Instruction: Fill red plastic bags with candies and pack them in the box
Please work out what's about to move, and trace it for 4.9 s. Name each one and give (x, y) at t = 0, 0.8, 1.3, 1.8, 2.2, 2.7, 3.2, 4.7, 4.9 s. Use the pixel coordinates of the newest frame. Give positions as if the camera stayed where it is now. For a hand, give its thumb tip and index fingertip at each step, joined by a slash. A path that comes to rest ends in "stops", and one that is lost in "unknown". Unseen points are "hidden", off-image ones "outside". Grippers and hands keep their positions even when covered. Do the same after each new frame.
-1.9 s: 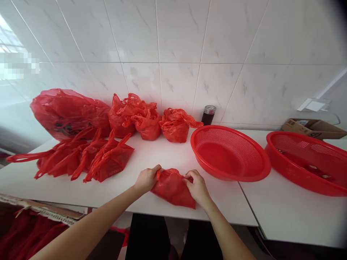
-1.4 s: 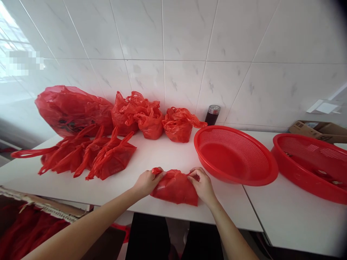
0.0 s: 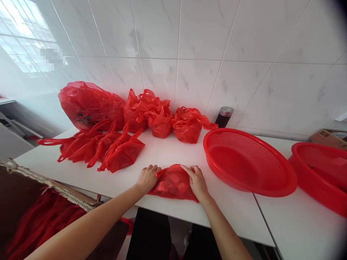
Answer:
small filled red plastic bag: (174, 183) (176, 189) (170, 191) (164, 174) outside (55, 254) (39, 235) stops
small filled red plastic bag: (125, 155) (125, 155) (125, 155) (125, 155) (125, 155) (125, 155) (125, 155) (70, 258) (83, 243)
left hand: (158, 173)/(159, 174) (165, 168)/(171, 169) (149, 162)/(152, 161) (161, 166)/(160, 167) outside/(14, 168) (68, 237)/(67, 239) (29, 193)/(27, 195) (66, 252)/(59, 259) (82, 231)/(81, 231)
right hand: (191, 175)/(182, 168) (196, 169)/(193, 166) (194, 167)/(194, 169) (197, 167)/(198, 165) (193, 171)/(195, 169) (192, 172)/(194, 171) stops

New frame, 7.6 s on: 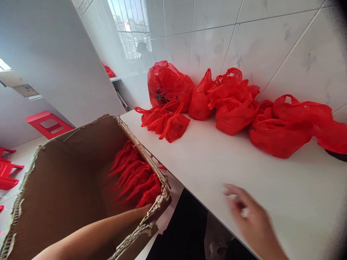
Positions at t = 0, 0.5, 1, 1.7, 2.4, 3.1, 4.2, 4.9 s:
small filled red plastic bag: (176, 128) (176, 128) (176, 128) (177, 123) (137, 212) (146, 188) (146, 188) hidden
small filled red plastic bag: (162, 124) (162, 124) (162, 124) (162, 124) (162, 124) (162, 124) hidden (147, 195)
right hand: (228, 201)/(224, 188) (161, 210)/(159, 203) (175, 196)/(169, 179) (188, 175)/(185, 176) stops

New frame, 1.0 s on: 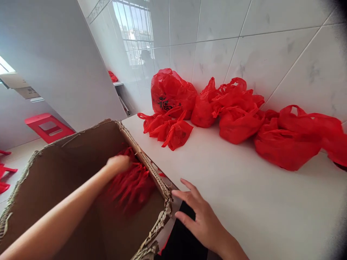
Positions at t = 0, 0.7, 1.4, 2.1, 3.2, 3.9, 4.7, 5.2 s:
small filled red plastic bag: (178, 134) (182, 131) (135, 227) (147, 202) (147, 202) hidden hidden hidden
small filled red plastic bag: (164, 130) (164, 130) (164, 130) (164, 130) hidden (147, 208) (149, 214) (149, 214)
small filled red plastic bag: (155, 125) (155, 125) (155, 125) (155, 125) (155, 125) (155, 125) (162, 124) (118, 149)
left hand: (134, 151)/(131, 150) (182, 120)/(181, 122) (147, 208)/(147, 209) (140, 164)/(131, 171) unknown
right hand: (179, 213)/(173, 193) (193, 188)/(189, 189) stops

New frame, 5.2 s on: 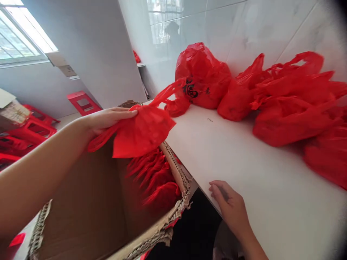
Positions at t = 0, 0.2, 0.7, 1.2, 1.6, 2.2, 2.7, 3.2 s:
small filled red plastic bag: (142, 131) (118, 173) (150, 190) (165, 199) (165, 201) stops
small filled red plastic bag: (178, 106) (178, 106) (178, 106) (178, 106) (178, 106) (179, 106) (166, 113) (103, 133)
left hand: (139, 112)/(144, 118) (132, 157)/(135, 160) unknown

